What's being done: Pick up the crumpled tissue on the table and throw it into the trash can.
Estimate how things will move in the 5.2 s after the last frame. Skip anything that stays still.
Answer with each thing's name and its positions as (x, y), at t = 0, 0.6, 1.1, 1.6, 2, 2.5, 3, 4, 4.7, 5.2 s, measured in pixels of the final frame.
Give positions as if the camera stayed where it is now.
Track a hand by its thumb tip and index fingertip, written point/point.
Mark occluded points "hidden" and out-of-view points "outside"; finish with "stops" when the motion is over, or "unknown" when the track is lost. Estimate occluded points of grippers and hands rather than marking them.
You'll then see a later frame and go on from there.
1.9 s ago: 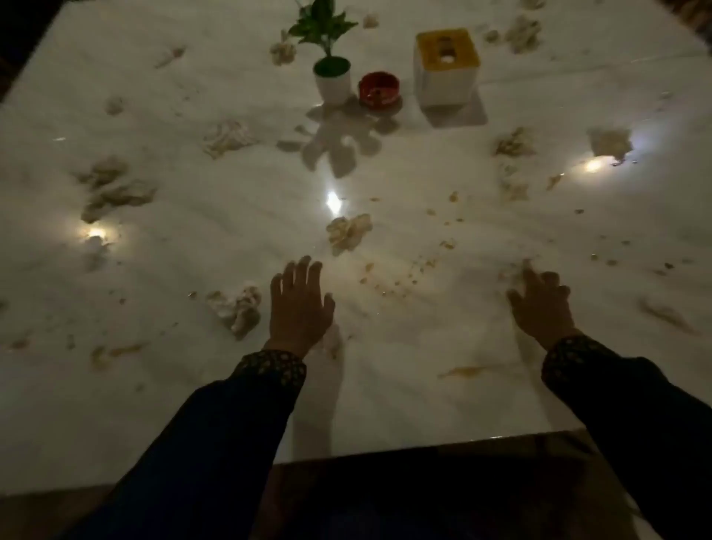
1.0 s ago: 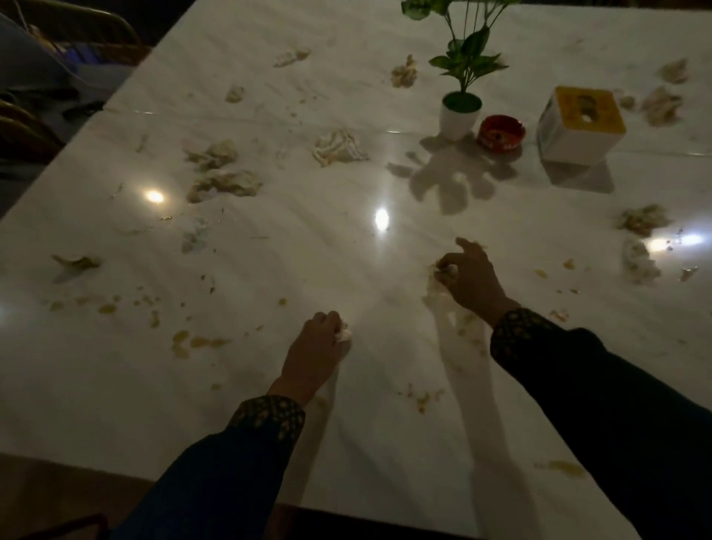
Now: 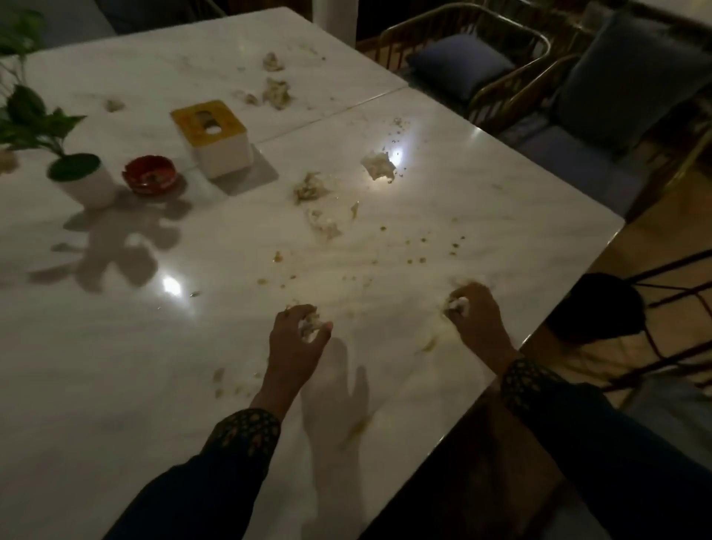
crumpled white tissue: (309, 325) (338, 259) (323, 207) (372, 244) (527, 260) (667, 272) (700, 241) (640, 275) hidden hidden
crumpled white tissue: (456, 305) (455, 288) (420, 246) (448, 263) (580, 292) outside outside (647, 286) hidden hidden
left hand: (329, 324)/(314, 309) (348, 260)/(334, 253) (343, 232)/(330, 208) (367, 253)/(374, 244) (521, 272)/(529, 267) (652, 285)/(655, 281) (688, 255)/(688, 254) (630, 283)/(627, 281) (695, 189)/(686, 186) (575, 146)/(560, 138)
right hand: (451, 320)/(455, 310) (452, 296)/(452, 290) (412, 254)/(417, 236) (439, 272)/(444, 258) (567, 294)/(572, 286) outside outside (637, 292)/(642, 291) (698, 202)/(691, 202) (588, 145)/(578, 129)

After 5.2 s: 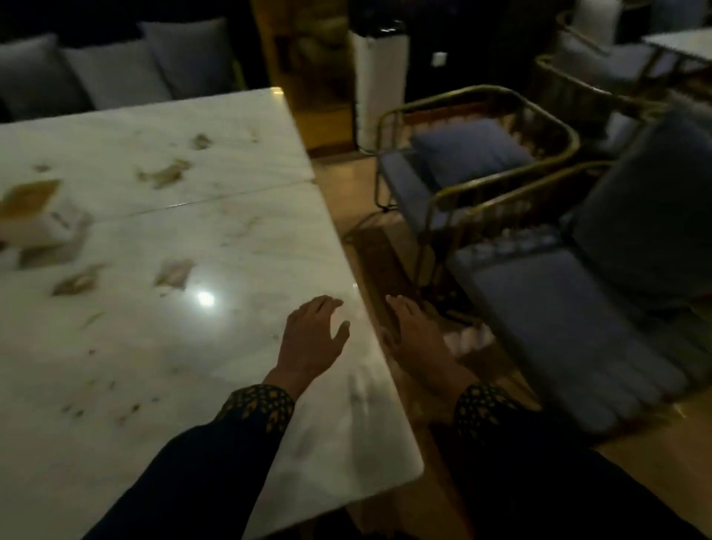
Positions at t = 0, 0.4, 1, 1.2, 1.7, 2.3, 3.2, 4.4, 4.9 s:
stained crumpled tissue: (78, 283) (78, 283) (78, 283) (78, 283) (86, 271) (129, 294) (474, 467) hidden hidden
flattened tissue: (174, 274) (174, 274) (174, 274) (174, 274) (173, 272) (167, 277) (531, 518) hidden hidden
left hand: (347, 322)/(340, 302) (189, 347)/(174, 333) (120, 349)/(101, 348) (115, 334)/(99, 329) (91, 278)/(71, 267) (118, 292)/(119, 292) (476, 468)/(483, 463) outside/(574, 507) (511, 367)/(495, 342)
right hand: (382, 326)/(391, 295) (235, 318)/(232, 285) (177, 296)/(165, 270) (178, 279)/(171, 255) (176, 278)/(174, 279) (165, 286)/(168, 286) (522, 524)/(531, 509) outside (527, 382)/(531, 355)

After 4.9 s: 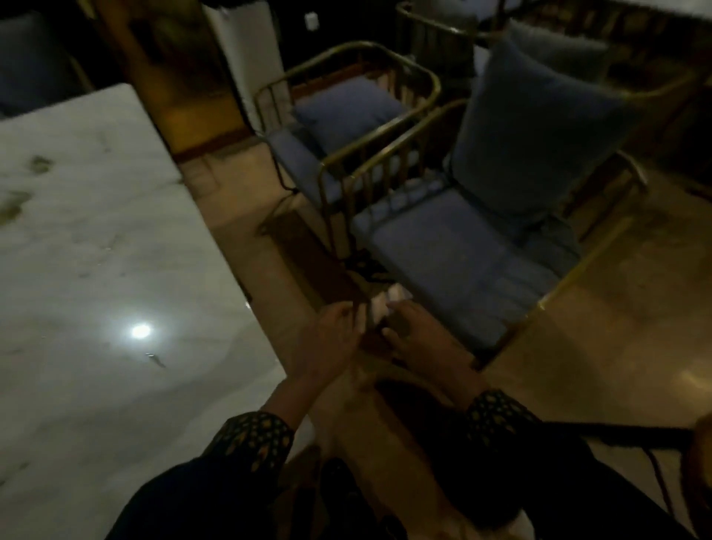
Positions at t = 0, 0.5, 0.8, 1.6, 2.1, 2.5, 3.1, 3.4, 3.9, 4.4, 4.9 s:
large stained crumpled tissue: (11, 207) (11, 207) (11, 207) (11, 207) (11, 207) (16, 204) outside outside outside outside outside
stained tissue wad: (40, 165) (40, 165) (40, 165) (40, 165) (40, 165) (40, 165) (42, 165) (2, 167) outside outside outside
left hand: (362, 322)/(350, 302) (163, 293)/(141, 283) (124, 255)/(98, 250) (78, 194)/(56, 203) (34, 172)/(2, 190) (21, 177)/outside outside outside outside outside outside
right hand: (385, 330)/(389, 304) (206, 261)/(200, 235) (170, 226)/(162, 206) (121, 150)/(107, 140) (75, 147)/(60, 144) (54, 146)/(36, 147) (53, 165)/(47, 168) (7, 166)/outside outside outside outside

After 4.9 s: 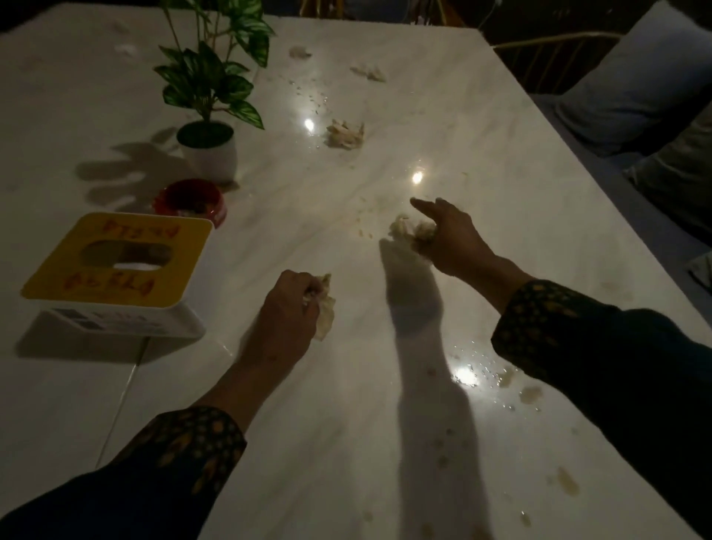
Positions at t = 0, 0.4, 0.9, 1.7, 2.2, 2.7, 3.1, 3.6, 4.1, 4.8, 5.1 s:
large stained crumpled tissue: (320, 304) (330, 298) (290, 389) hidden hidden hidden hidden hidden hidden hidden hidden
stained tissue wad: (422, 230) (407, 245) (400, 429) hidden hidden hidden hidden hidden hidden hidden hidden
small tissue ball: (402, 227) (403, 245) hidden hidden hidden hidden hidden hidden hidden hidden hidden
left hand: (310, 298)/(317, 287) (336, 308)/(331, 296) (290, 418)/(290, 401) unknown
right hand: (416, 244)/(414, 200) (410, 250)/(402, 237) (387, 436)/(372, 416) unknown

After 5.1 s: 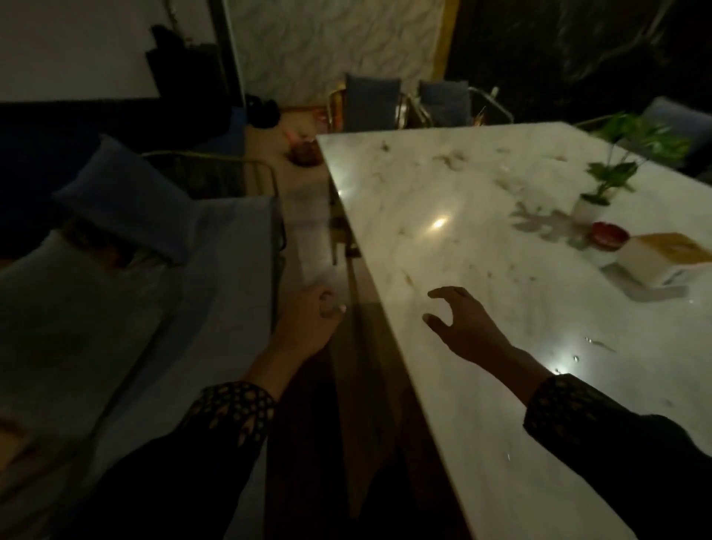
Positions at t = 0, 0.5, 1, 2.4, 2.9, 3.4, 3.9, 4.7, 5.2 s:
small stained tissue scrap: (385, 147) (385, 147) (385, 147) (385, 147) (430, 149) hidden hidden hidden hidden
small white tissue scrap: hidden hidden (394, 122) (410, 145) (421, 156) (476, 159) hidden hidden hidden
long stained crumpled tissue: (448, 161) (448, 161) (448, 161) (448, 161) (448, 161) (450, 168) (467, 161) (465, 158) (500, 151)
crumpled white tissue: (508, 184) (508, 184) (508, 184) (508, 184) (508, 184) (508, 184) (502, 185) (485, 170) (486, 174)
left hand: (341, 308)/(334, 298) (366, 189)/(363, 183) (345, 142)/(344, 138) (384, 147)/(391, 137) (424, 151)/(428, 151) (450, 168)/(452, 169) (467, 160)/(468, 159) (462, 158)/(464, 155) (496, 150)/(506, 145)
right hand: (425, 318)/(431, 296) (439, 196)/(447, 185) (405, 151)/(414, 146) (405, 162)/(414, 161) (423, 174)/(425, 173) (478, 176)/(485, 176) (502, 187)/(516, 179) (479, 172)/(491, 169) (485, 176)/(486, 175)

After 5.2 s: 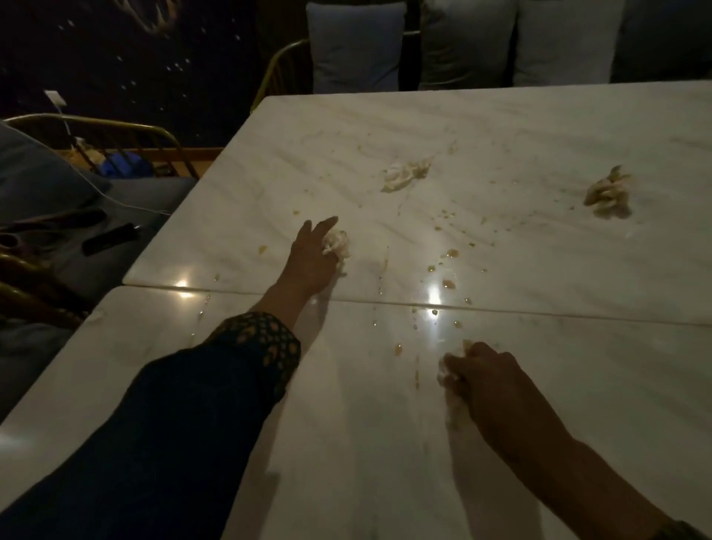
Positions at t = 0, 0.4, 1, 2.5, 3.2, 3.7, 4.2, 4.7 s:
long stained crumpled tissue: (334, 245) (353, 293) outside hidden hidden hidden hidden hidden
crumpled white tissue: (452, 370) (450, 371) outside hidden hidden hidden hidden hidden
left hand: (332, 253)/(333, 222) (349, 296)/(349, 290) outside unknown
right hand: (452, 374)/(439, 363) (459, 381)/(446, 372) outside unknown

